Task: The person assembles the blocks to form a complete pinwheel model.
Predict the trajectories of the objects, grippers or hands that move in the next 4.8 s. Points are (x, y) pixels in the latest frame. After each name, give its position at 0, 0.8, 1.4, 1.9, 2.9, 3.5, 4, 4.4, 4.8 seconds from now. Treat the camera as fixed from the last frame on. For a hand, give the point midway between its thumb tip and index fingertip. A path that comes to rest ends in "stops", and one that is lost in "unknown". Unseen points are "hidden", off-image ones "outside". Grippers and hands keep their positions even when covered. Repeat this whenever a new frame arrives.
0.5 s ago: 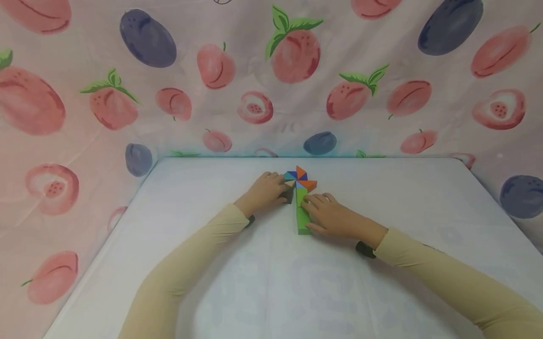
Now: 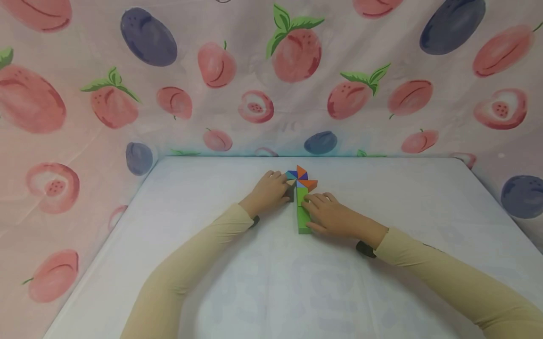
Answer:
left hand: (290, 194) (286, 182) (289, 187) (289, 187) (286, 189) (278, 190) (281, 196) (288, 194) (288, 191)

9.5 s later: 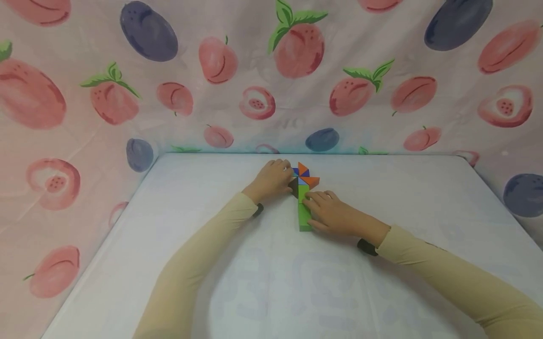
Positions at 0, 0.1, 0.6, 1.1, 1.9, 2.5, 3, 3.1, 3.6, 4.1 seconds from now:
left hand: (292, 184) (291, 183) (288, 178) (280, 176) (285, 177) (283, 177) (284, 175) (288, 176) (297, 207) (298, 219)

